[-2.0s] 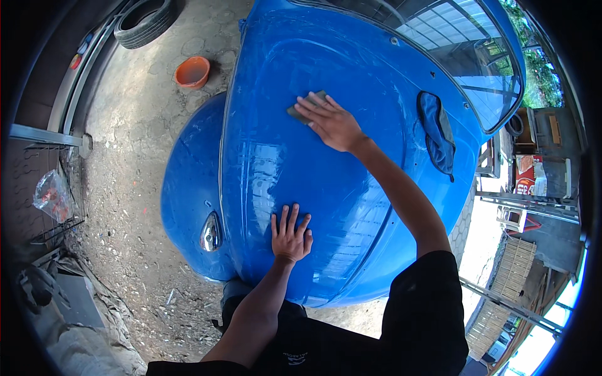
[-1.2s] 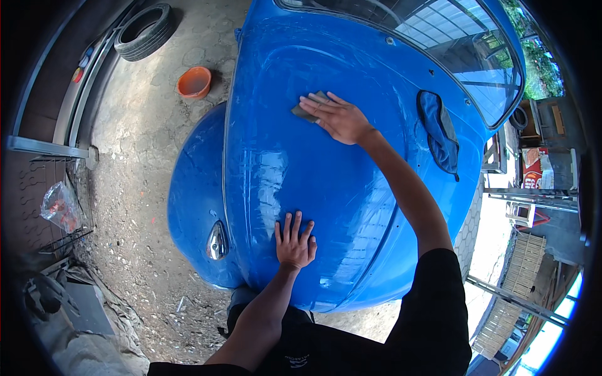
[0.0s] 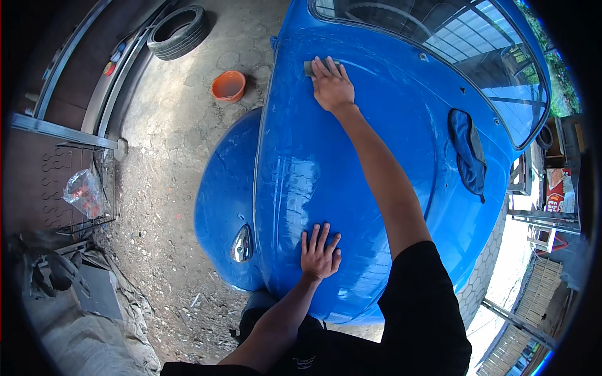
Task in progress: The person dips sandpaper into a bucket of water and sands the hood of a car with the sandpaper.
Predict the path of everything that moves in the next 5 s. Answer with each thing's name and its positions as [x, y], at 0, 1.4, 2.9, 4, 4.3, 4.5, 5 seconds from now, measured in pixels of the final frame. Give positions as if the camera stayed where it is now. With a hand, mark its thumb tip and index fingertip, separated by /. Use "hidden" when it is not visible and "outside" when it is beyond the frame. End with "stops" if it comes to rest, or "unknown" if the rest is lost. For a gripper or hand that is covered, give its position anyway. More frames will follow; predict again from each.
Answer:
grey-brown sandpaper sheet: [321, 69] [356, 284] [333, 69] [298, 189] [310, 92] [298, 71] [283, 169]
left hand: [335, 250]/[337, 230] [327, 226]/[326, 209] [283, 216]/[277, 198] [262, 215]/[261, 204] [263, 225]/[264, 216] [261, 228]/[262, 219] [256, 218]/[254, 209]
right hand: [310, 81]/[308, 64] [350, 294]/[365, 285] [312, 83]/[317, 66] [279, 211]/[276, 190] [280, 107]/[281, 93] [274, 86]/[276, 74] [266, 196]/[263, 181]

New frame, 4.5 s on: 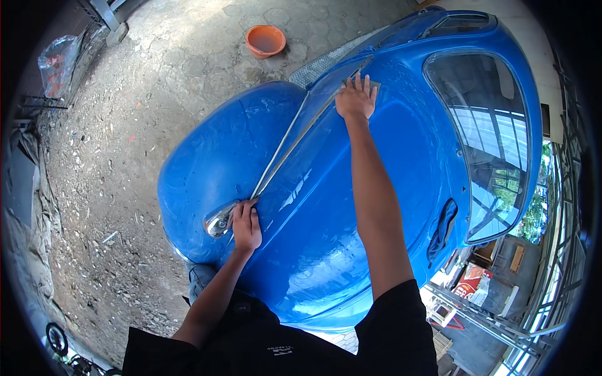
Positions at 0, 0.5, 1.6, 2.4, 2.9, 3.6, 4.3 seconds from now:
grey-brown sandpaper sheet: [362, 88] [295, 161] [365, 164] [352, 191] [346, 179] [317, 305] [290, 311]
left hand: [253, 209]/[256, 200] [250, 195]/[251, 185] [277, 209]/[265, 189] [275, 187]/[263, 170] [354, 166]/[368, 153] [325, 307]/[323, 300] [301, 315]/[311, 301]
right hand: [346, 89]/[351, 79] [275, 180]/[278, 164] [388, 151]/[392, 138] [282, 264]/[285, 252] [282, 306]/[287, 301] [308, 325]/[316, 314] [289, 326]/[301, 323]

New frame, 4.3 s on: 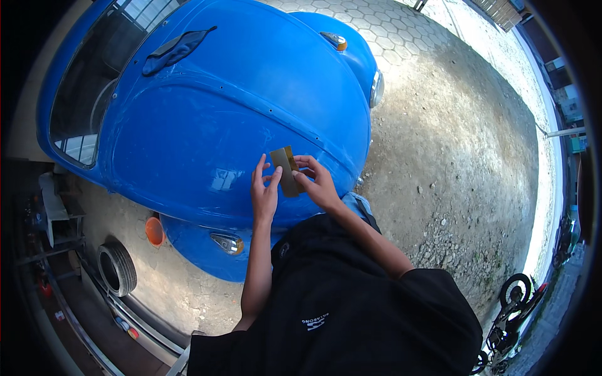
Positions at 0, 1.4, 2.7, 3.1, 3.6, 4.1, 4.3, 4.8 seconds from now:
grey-brown sandpaper sheet: [286, 172] [265, 186] [162, 95] [238, 109] [155, 103] [270, 159] [313, 176] [274, 238]
left hand: [275, 168]/[266, 156] [260, 175]/[252, 161] [209, 165]/[197, 161] [207, 166]/[196, 163] [202, 166]/[191, 160] [208, 174]/[200, 169] [271, 249]/[266, 244] [324, 360]/[328, 356]
right hand: [295, 174]/[294, 159] [274, 188]/[256, 184] [165, 99]/[161, 98] [235, 114]/[224, 110] [157, 110]/[152, 109] [275, 167]/[262, 162] [322, 186]/[314, 183] [310, 236]/[313, 227]

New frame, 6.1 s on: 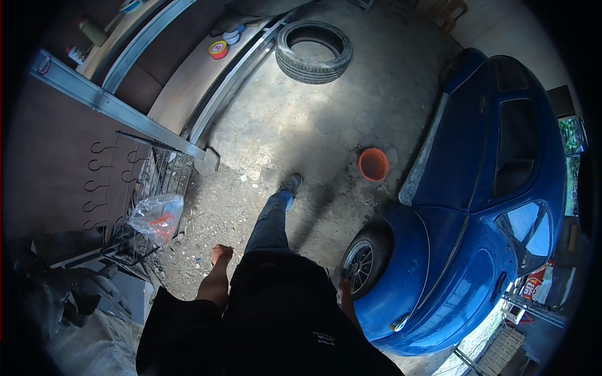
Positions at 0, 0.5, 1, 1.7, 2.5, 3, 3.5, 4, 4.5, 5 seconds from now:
grey-brown sandpaper sheet: [349, 262] [364, 234] [371, 196] [350, 168] [361, 258] [293, 251] [452, 256] [470, 238] [483, 278] [482, 277]
left hand: [233, 246]/[230, 249] [292, 127]/[289, 129] [335, 144]/[334, 141] [327, 154]/[330, 148] [365, 117]/[359, 115] [394, 162]/[391, 161] [431, 201]/[430, 203] [467, 221]/[466, 223] [478, 251]/[483, 254] [475, 250]/[481, 252]
right hand: [341, 273]/[340, 277] [367, 236]/[365, 239] [374, 198]/[369, 202] [351, 172]/[351, 170] [362, 262]/[359, 260] [297, 257]/[293, 254] [446, 256]/[450, 259] [466, 233]/[472, 237] [486, 271]/[482, 281] [483, 268]/[483, 278]

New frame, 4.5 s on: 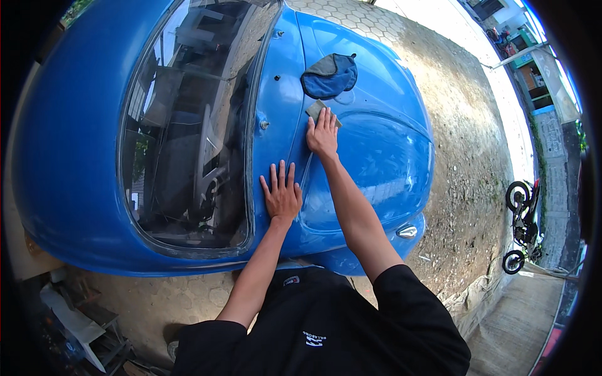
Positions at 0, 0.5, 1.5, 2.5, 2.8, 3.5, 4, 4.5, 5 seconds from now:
grey-brown sandpaper sheet: [322, 114] [324, 119] [325, 148] [338, 232] [316, 205] [323, 141] [327, 207] [332, 193] [366, 108]
left hand: [294, 186]/[291, 166] [292, 186]/[288, 166] [289, 156]/[291, 144] [288, 154]/[292, 141] [285, 157]/[289, 143] [285, 159]/[290, 145] [285, 154]/[291, 140] [286, 158]/[290, 144] [288, 163]/[292, 149]
right hand: [310, 119]/[325, 109] [307, 130]/[322, 114] [310, 155]/[324, 140] [329, 243]/[332, 226] [302, 219]/[306, 199] [302, 150]/[318, 133] [330, 232]/[328, 216] [318, 199]/[323, 181] [351, 107]/[366, 102]

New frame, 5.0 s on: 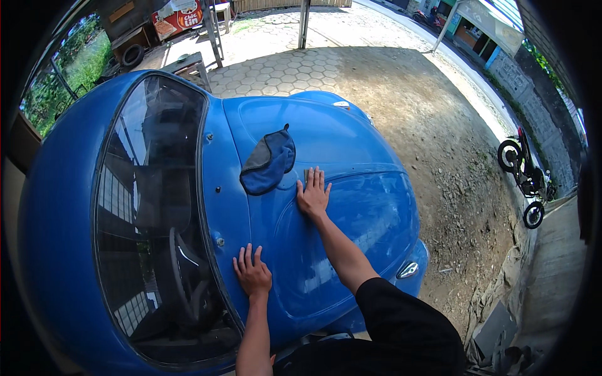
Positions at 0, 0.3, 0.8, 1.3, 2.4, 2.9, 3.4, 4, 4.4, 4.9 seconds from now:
grey-brown sandpaper sheet: [313, 178] [308, 220] [342, 272] hidden [332, 201] [342, 202] stops
right hand: [299, 183]/[313, 169] [294, 227]/[301, 208] [329, 272]/[336, 256] unknown

